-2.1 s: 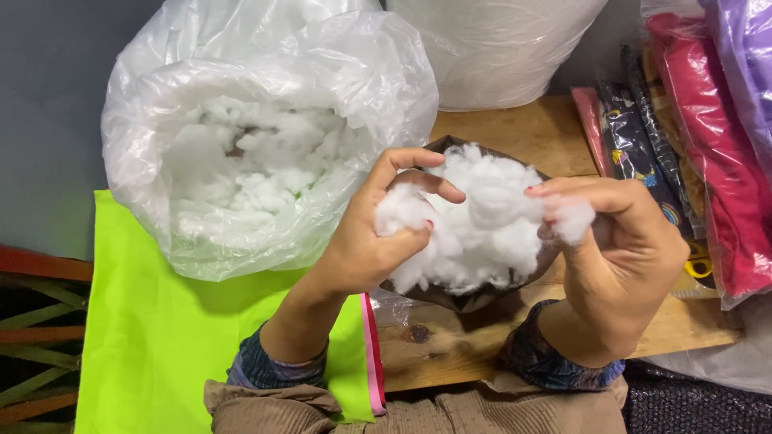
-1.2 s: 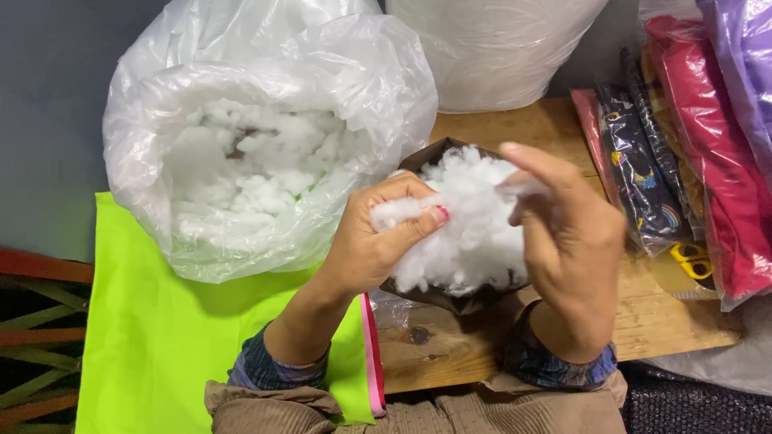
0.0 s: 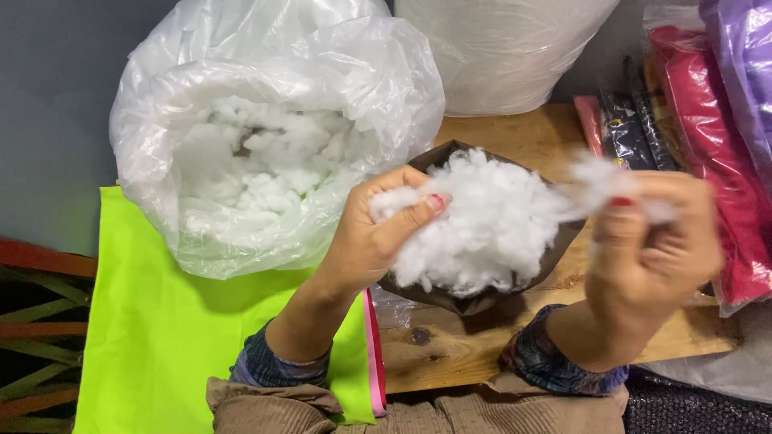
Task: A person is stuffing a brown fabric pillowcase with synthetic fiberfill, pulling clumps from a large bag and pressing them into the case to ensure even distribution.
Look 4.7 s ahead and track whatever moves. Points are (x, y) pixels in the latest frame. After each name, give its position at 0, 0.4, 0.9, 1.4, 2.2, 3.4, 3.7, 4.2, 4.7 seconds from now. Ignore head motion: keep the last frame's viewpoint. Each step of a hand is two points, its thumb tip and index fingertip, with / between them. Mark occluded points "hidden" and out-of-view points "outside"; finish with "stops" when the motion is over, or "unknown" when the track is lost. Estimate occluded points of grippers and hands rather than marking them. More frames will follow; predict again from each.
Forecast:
white fiberfill clump: (404, 203) (446, 226) (461, 206) (430, 209) (430, 209) (465, 229) (489, 227) (599, 242) (472, 236)
left hand: (442, 201)/(432, 207) (461, 226)/(470, 229) (430, 210)/(434, 177) (428, 205)/(424, 171) (420, 207)/(416, 174) (453, 239)/(449, 180) (450, 235)/(452, 215) (439, 221)/(435, 189) (446, 249)/(459, 187)
right hand: (623, 192)/(618, 193) (465, 236)/(450, 199) (523, 212)/(517, 198) (491, 215)/(489, 205) (498, 233)/(491, 198) (493, 248)/(464, 208) (511, 221)/(520, 213) (559, 216)/(571, 205) (477, 237)/(485, 220)

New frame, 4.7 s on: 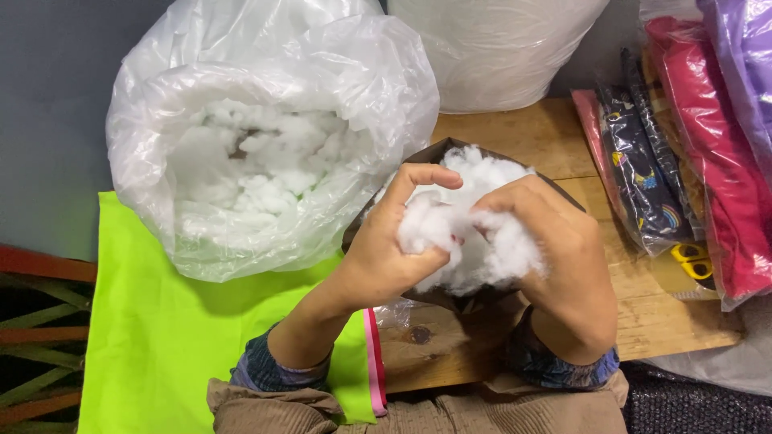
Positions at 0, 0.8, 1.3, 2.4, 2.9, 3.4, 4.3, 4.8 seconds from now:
white fiberfill clump: (466, 234) (460, 235) (649, 240) (472, 245) (596, 265) (476, 244) (438, 228) (488, 227)
left hand: (440, 248)/(452, 185) (431, 250)/(449, 174) (414, 227)/(425, 190) (443, 255)/(449, 177) (433, 244)/(438, 165) (464, 270)/(466, 183) (426, 194)/(428, 167) (435, 228)/(437, 202)
right hand: (471, 235)/(478, 218) (461, 238)/(464, 213) (572, 225)/(603, 221) (462, 268)/(455, 201) (532, 225)/(545, 222) (472, 225)/(471, 214) (452, 229)/(445, 190) (512, 210)/(523, 208)

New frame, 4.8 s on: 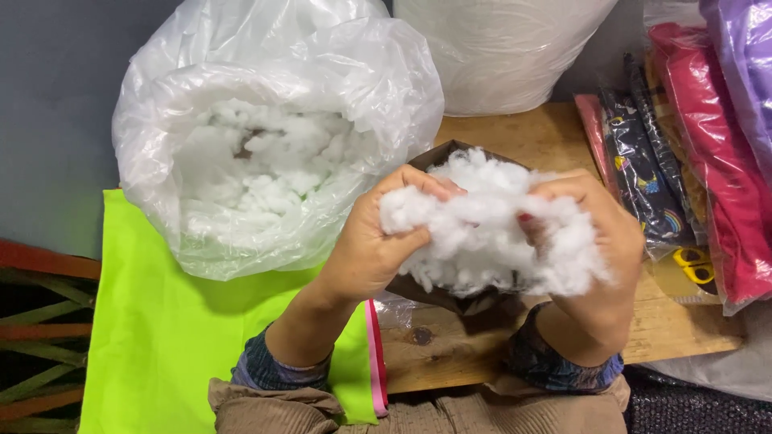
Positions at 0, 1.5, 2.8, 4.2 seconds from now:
white fiberfill clump: (492, 227) (581, 266) (386, 203) (434, 219)
left hand: (439, 228)/(442, 201) (428, 211)/(442, 202) (396, 207)/(397, 155) (453, 235)/(440, 196)
right hand: (516, 211)/(527, 208) (518, 254)/(523, 232) (442, 226)/(438, 171) (453, 238)/(458, 193)

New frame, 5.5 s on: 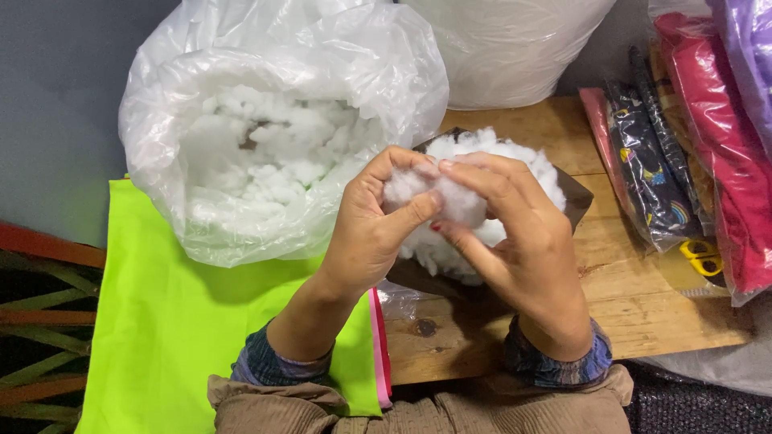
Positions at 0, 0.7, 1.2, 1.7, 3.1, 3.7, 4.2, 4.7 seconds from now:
white fiberfill clump: (434, 193) (480, 189) (466, 203) (483, 203) (521, 222) hidden hidden hidden
left hand: (439, 195)/(430, 177) (443, 207)/(440, 171) (435, 213)/(437, 173) (453, 212)/(438, 186) (447, 213)/(444, 211) (459, 226)/(462, 184) (450, 237)/(444, 199) (462, 230)/(464, 175)
right hand: (440, 220)/(449, 168) (530, 195)/(533, 163) (497, 213)/(494, 192) (470, 230)/(486, 176) (527, 230)/(508, 205) (471, 205)/(470, 158) (452, 225)/(456, 192) (473, 214)/(486, 165)

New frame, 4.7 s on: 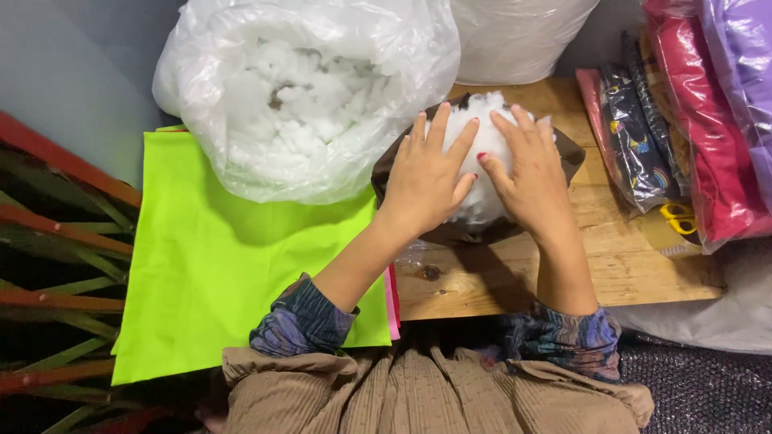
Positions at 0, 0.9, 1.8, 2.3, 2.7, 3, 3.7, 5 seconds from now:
white fiberfill clump: hidden (304, 120) (397, 91) (426, 112) (442, 128) (448, 149) (450, 153) (436, 152)
left hand: (468, 173)/(473, 121) (289, 149)/(298, 151) (374, 95)/(371, 75) (431, 114)/(430, 75) (443, 143)/(450, 110) (448, 161)/(460, 110) (441, 169)/(468, 102) (436, 165)/(457, 82)
right hand: (479, 155)/(492, 113) (333, 138)/(328, 141) (403, 99)/(404, 78) (429, 155)/(453, 76) (470, 136)/(471, 87) (473, 134)/(468, 121) (484, 140)/(482, 140) (595, 121)/(612, 111)

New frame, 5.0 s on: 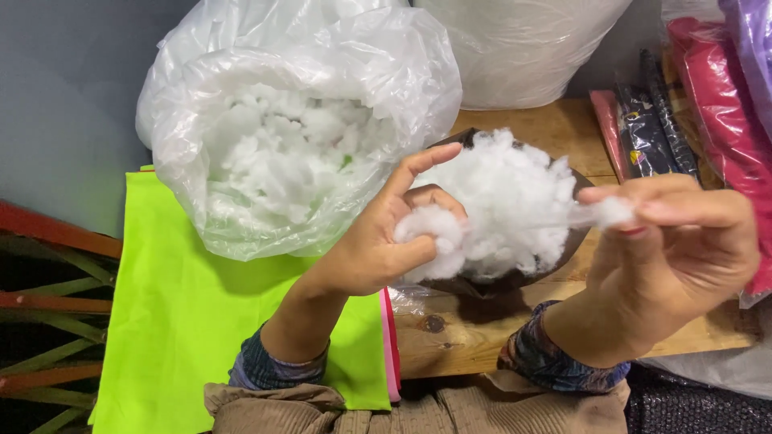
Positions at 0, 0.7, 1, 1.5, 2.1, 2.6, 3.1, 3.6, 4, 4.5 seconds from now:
white fiberfill clump: (432, 237) (426, 203) (431, 202) (415, 189) (431, 200) (463, 196) (467, 194) (457, 199) (451, 215) (519, 208)
left hand: (433, 245)/(456, 150) (423, 186)/(431, 157) (461, 237)/(454, 174) (417, 210)/(428, 168) (425, 223)/(420, 208) (426, 194)/(420, 181) (429, 201)/(437, 169) (438, 207)/(447, 153) (440, 225)/(444, 144) (447, 213)/(431, 142)
right hand: (629, 222)/(651, 208) (439, 232)/(434, 196) (465, 198)/(458, 192) (552, 198)/(574, 182) (464, 206)/(457, 163) (511, 198)/(512, 195) (525, 207)/(530, 199) (498, 216)/(507, 220) (477, 243)/(466, 184) (527, 207)/(524, 195)

